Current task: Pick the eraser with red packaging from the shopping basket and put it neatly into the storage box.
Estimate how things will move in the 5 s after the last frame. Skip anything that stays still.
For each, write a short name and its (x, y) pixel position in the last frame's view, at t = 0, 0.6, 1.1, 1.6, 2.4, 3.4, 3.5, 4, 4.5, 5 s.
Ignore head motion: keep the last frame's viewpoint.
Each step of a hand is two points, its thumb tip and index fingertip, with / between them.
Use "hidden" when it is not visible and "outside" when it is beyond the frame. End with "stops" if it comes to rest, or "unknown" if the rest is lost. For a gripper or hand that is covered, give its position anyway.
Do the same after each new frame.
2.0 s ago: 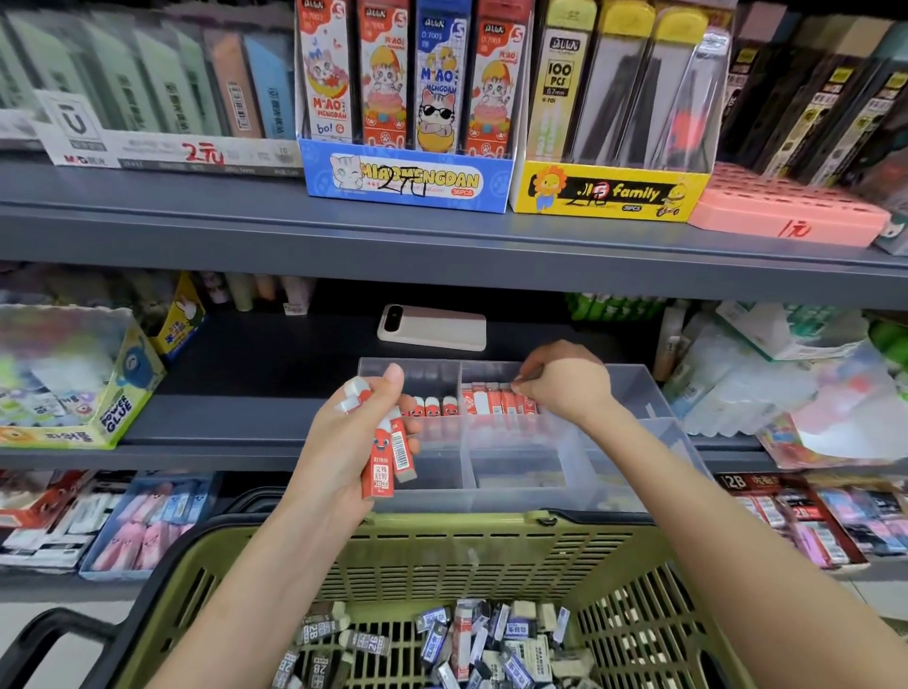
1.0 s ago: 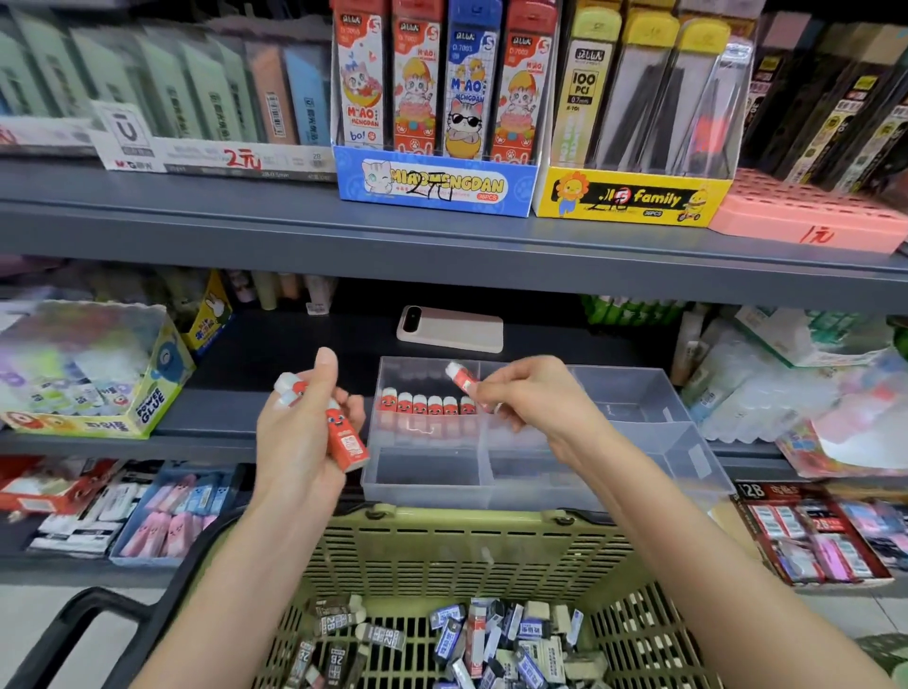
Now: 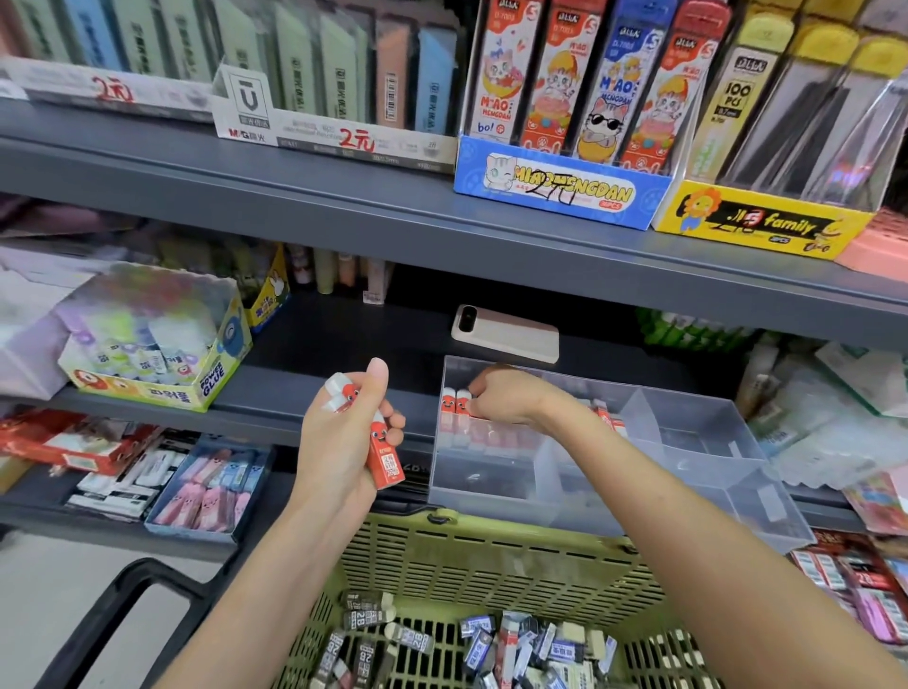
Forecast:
red-sleeved eraser: (383, 455) (396, 442) (502, 385) (483, 407) hidden (493, 412) stops
red-sleeved eraser: hidden hidden (389, 412) (403, 421) (479, 383) (508, 402) hidden hidden hidden hidden
red-sleeved eraser: hidden hidden (388, 428) (389, 437) (438, 420) (420, 409) (430, 408) (645, 399) (618, 424) (614, 426)
left hand: (379, 356)/(375, 384) (380, 346)/(379, 373) (373, 354)/(396, 370) (407, 376)/(414, 383) (482, 347)/(479, 384) (425, 376)/(441, 358) (435, 377)/(447, 360) (558, 416)/(560, 393) (615, 458)/(623, 422) (610, 456)/(608, 429)
right hand: (481, 402)/(490, 412) (436, 381)/(448, 410) (492, 379)/(504, 409) (483, 407)/(495, 413) (487, 359)/(483, 369) (504, 374)/(510, 394) (464, 381)/(459, 401) (634, 394)/(660, 424) (612, 421)/(632, 412) (631, 410)/(629, 418)

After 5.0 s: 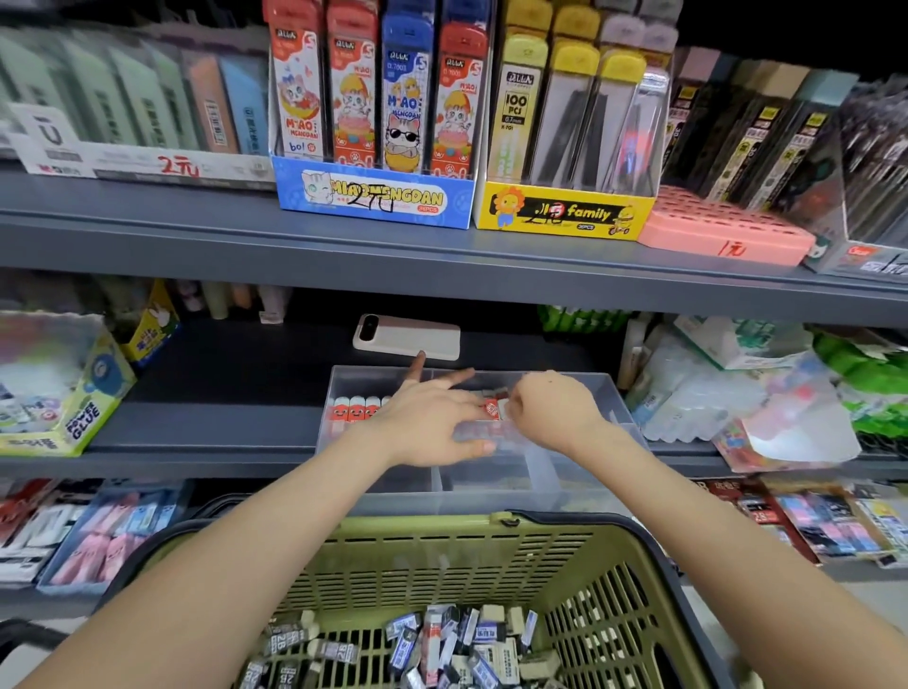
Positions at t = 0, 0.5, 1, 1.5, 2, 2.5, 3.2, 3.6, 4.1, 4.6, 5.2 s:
bunch of red-sleeved erasers: hidden hidden hidden outside outside outside (236, 678) outside outside outside outside
left hand: (495, 439)/(499, 415) (423, 457)/(422, 430) (264, 618)/(274, 600) (402, 680)/(418, 678) outside (407, 655)/(416, 679) (271, 627)/(283, 644) (301, 655)/(297, 668) (318, 679)/outside (303, 661)/(301, 686) (297, 657)/(278, 658)
right hand: (516, 394)/(519, 402) (503, 453)/(504, 470) (424, 640)/(445, 670) outside outside outside outside outside outside outside outside

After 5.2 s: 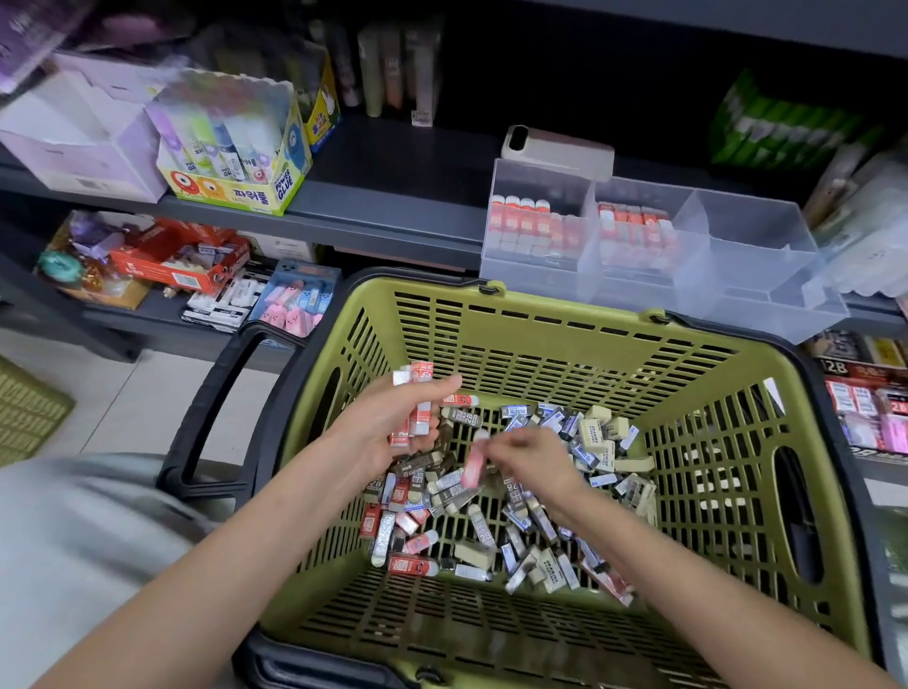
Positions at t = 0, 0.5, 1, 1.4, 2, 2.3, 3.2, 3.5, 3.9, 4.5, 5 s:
bunch of red-sleeved erasers: (413, 402) (375, 353) (336, 335) (347, 340) (484, 334) (524, 275) (450, 192) (453, 196) (466, 185) (468, 188) (463, 195)
red-sleeved eraser: hidden hidden hidden hidden (558, 314) (657, 245) (565, 209) (560, 215) stops
red-sleeved eraser: hidden hidden hidden hidden (516, 340) (557, 278) (480, 196) (485, 196) (499, 191) (578, 193) (576, 227)
red-sleeved eraser: hidden hidden hidden hidden (484, 354) (523, 299) (454, 216) (457, 216) (467, 209) (471, 213) (468, 219)
left hand: (468, 380)/(444, 386) (424, 326)/(410, 335) (361, 302)/(376, 302) (387, 310)/(386, 316) (538, 352)/(536, 317) (585, 290)/(558, 255) (499, 194)/(476, 179) (504, 196)/(478, 183) (517, 186)/(494, 173) (516, 180)/(494, 165) (511, 193)/(489, 178)
right hand: (476, 447)/(473, 456) (454, 396)/(457, 387) (404, 418)/(411, 416) (419, 428)/(427, 425) (533, 311)/(519, 320) (656, 250)/(634, 236) (558, 189)/(567, 191) (559, 186)/(560, 193) (578, 187)/(565, 198) (583, 159)/(576, 155) (570, 189)/(577, 193)

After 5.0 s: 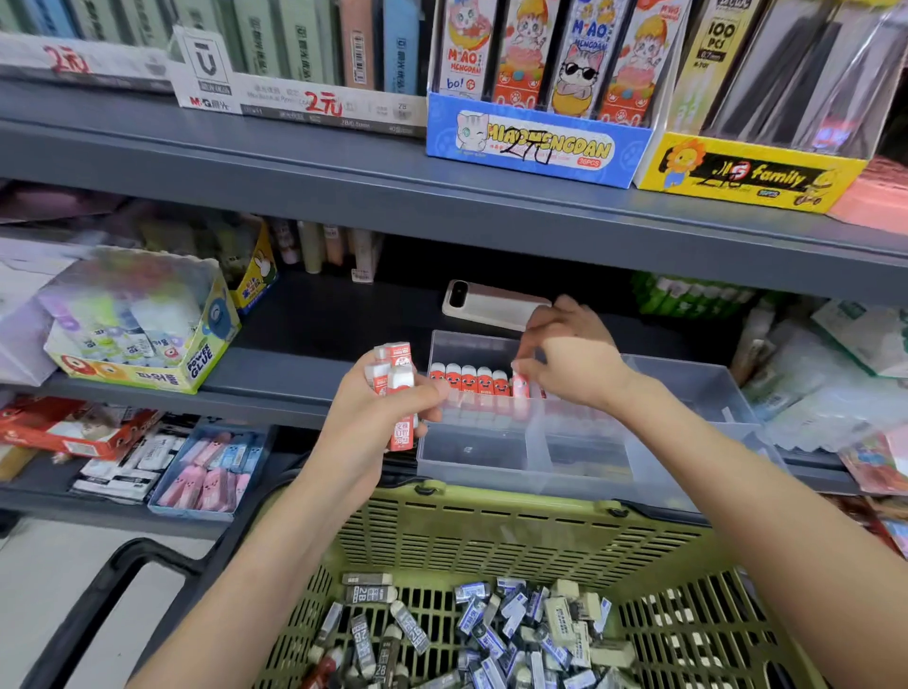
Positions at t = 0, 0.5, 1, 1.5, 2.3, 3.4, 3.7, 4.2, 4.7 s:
bunch of red-sleeved erasers: (394, 391) (433, 386) (429, 391) (351, 378) (472, 380) (479, 392) (480, 398) (492, 427) hidden
red-sleeved eraser: (402, 412) (443, 420) (544, 349) (437, 378) hidden (436, 371) stops
red-sleeved eraser: hidden hidden (442, 383) (381, 367) (563, 385) (626, 393) (623, 394) hidden hidden
red-sleeved eraser: hidden hidden hidden (353, 368) (484, 372) (491, 385) (493, 389) (519, 405) (546, 375)
left hand: (447, 386)/(422, 371) (475, 348)/(464, 371) (426, 330)/(440, 362) (386, 349)/(387, 357) (515, 348)/(505, 377) (514, 362)/(513, 401) (512, 359)/(515, 400) (535, 397)/(553, 404) (459, 353)/(474, 352)
right hand: (511, 357)/(518, 356) (478, 359)/(460, 349) (534, 338)/(554, 327) (449, 370)/(446, 361) (566, 398)/(572, 406) (624, 376)/(617, 369) (622, 389)/(610, 380) (522, 382)/(516, 380) (546, 368)/(552, 363)

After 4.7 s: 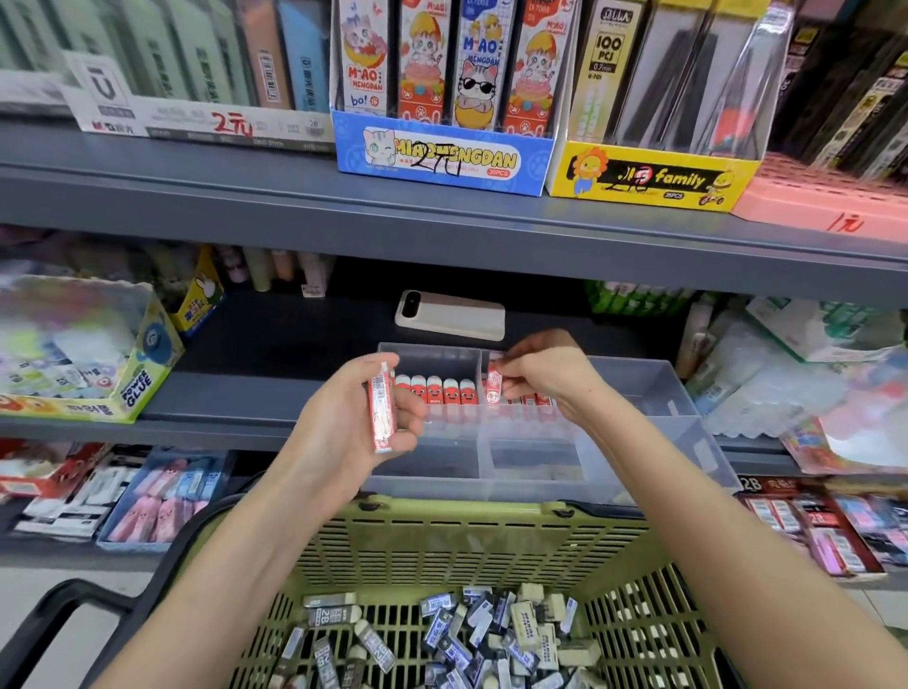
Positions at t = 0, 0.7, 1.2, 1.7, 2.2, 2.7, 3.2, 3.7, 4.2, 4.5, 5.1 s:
red-sleeved eraser: (382, 408) (429, 390) (511, 380) (504, 386) (495, 393) (495, 393) (495, 393) (495, 393) (495, 393) hidden hidden
bunch of red-sleeved erasers: hidden hidden hidden hidden hidden outside (195, 632) (205, 663) (191, 686) (175, 686) (178, 680)
left hand: (394, 366)/(411, 363) (433, 358)/(448, 347) (395, 410)/(395, 396) (367, 449)/(366, 430) (213, 554)/(223, 538) (206, 637)/(219, 601) (204, 623)/(217, 617) (262, 668)/(261, 602) (228, 641)/(260, 617) (206, 631)/(239, 612) (209, 625)/(240, 609)
right hand: (495, 373)/(500, 368) (434, 391)/(432, 382) (511, 382)/(518, 387) (493, 375)/(504, 395) outside outside outside outside outside outside outside

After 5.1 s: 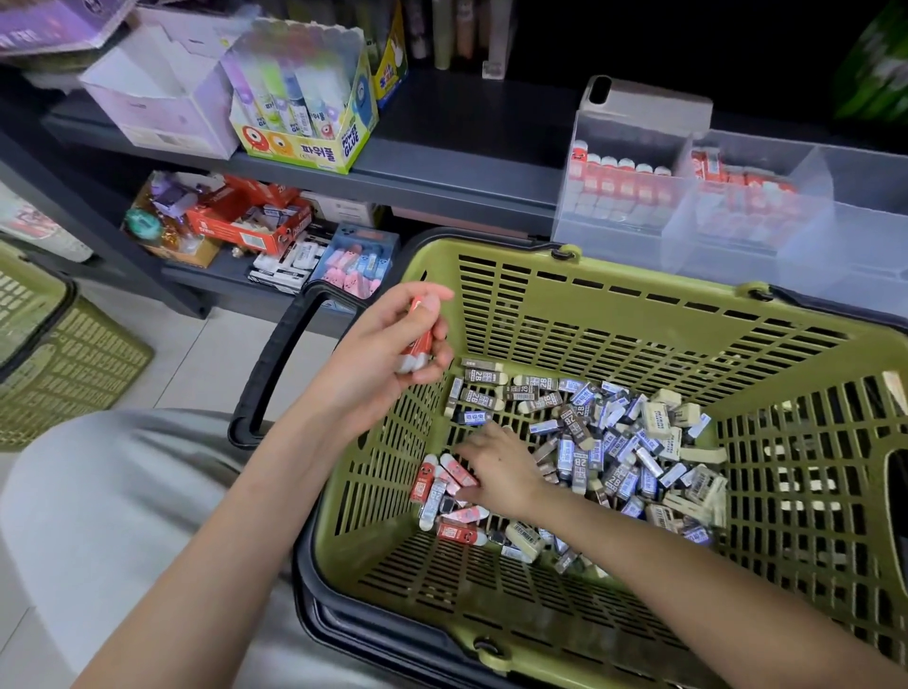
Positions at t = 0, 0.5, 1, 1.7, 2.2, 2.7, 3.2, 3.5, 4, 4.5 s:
bunch of red-sleeved erasers: (417, 337) (417, 334) (439, 371) (414, 354) (447, 413) (429, 381) (427, 373) (430, 381) (522, 352) (582, 231)
pair of red-sleeved erasers: (454, 475) (471, 445) (484, 359) (414, 355) hidden hidden hidden hidden hidden hidden
red-sleeved eraser: (424, 480) (424, 480) (424, 480) (426, 477) (473, 422) (445, 376) (434, 371) (443, 376) hidden hidden
pink-red sleeved eraser: (468, 514) (468, 514) (468, 514) (468, 514) (468, 514) (464, 516) (456, 519) (459, 485) (587, 281) (633, 170)
red-sleeved eraser: (461, 533) (461, 533) (461, 533) (461, 533) (461, 533) (461, 533) (453, 535) (465, 509) (586, 321) (629, 180)
left hand: (439, 305)/(459, 302) (440, 304)/(460, 299) (481, 320)/(477, 338) (467, 338)/(456, 305) (509, 366)/(505, 383) (476, 342)/(491, 351) (467, 332)/(485, 340) (474, 351)/(487, 346) (585, 323)/(579, 309) (626, 179)/(631, 183)
right hand: (451, 494)/(453, 450) (469, 470)/(469, 422) (463, 386)/(481, 364) (428, 460)/(428, 444) (472, 406)/(483, 382) (467, 524)/(462, 503) (452, 537)/(460, 511) (455, 510)/(449, 494) (570, 299)/(556, 282) (648, 173)/(619, 163)

